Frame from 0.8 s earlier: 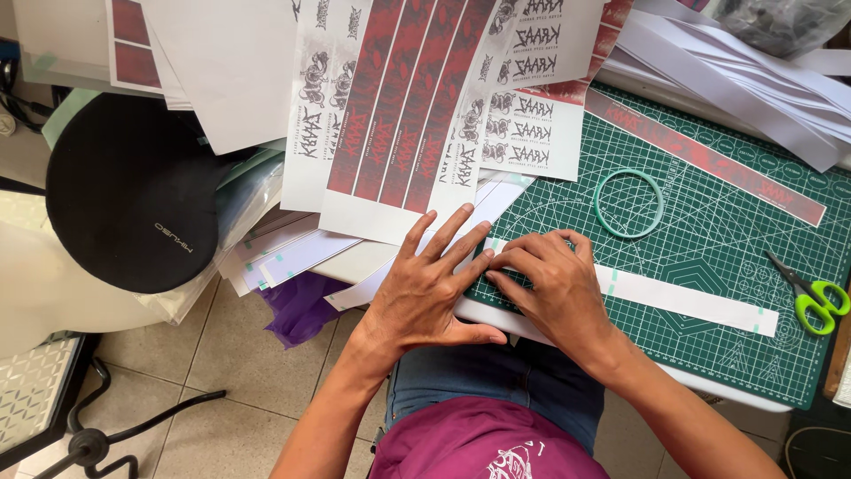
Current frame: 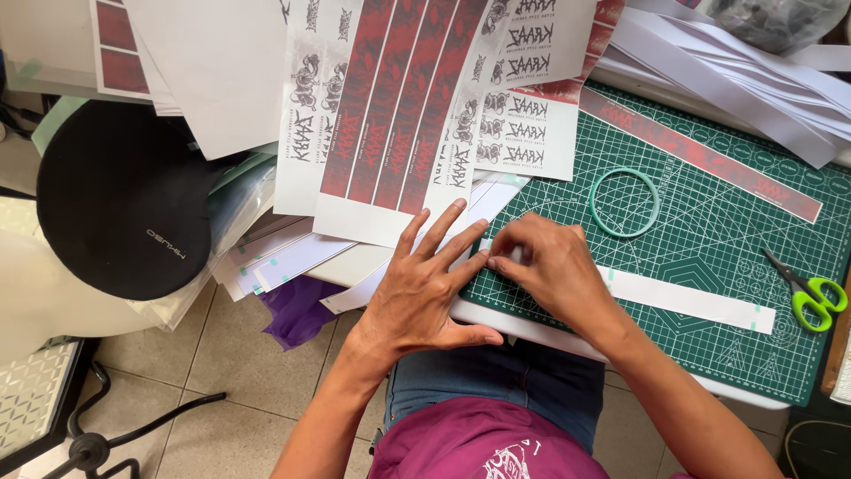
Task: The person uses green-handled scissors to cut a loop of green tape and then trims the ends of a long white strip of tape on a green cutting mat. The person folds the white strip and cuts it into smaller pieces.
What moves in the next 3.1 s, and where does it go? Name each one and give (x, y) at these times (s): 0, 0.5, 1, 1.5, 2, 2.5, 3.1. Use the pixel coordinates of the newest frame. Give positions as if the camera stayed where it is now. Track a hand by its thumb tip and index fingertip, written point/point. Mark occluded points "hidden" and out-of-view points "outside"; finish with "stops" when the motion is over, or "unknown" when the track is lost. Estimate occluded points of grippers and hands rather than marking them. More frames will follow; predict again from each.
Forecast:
long white taped strip: (628, 286) (628, 286) (628, 286) (614, 317) (642, 348) (637, 350) (689, 349)
left hand: (506, 347)/(487, 246) (509, 343)/(488, 248) (518, 334)/(495, 268) (582, 412)/(583, 357) (653, 401)/(674, 375) (637, 379)/(650, 368) (534, 418)/(533, 398)
right hand: (495, 265)/(501, 258) (501, 294)/(497, 261) (588, 338)/(585, 311) (691, 416)/(728, 369) (747, 423)/(741, 390) (775, 420)/(775, 401) (793, 352)/(789, 335)

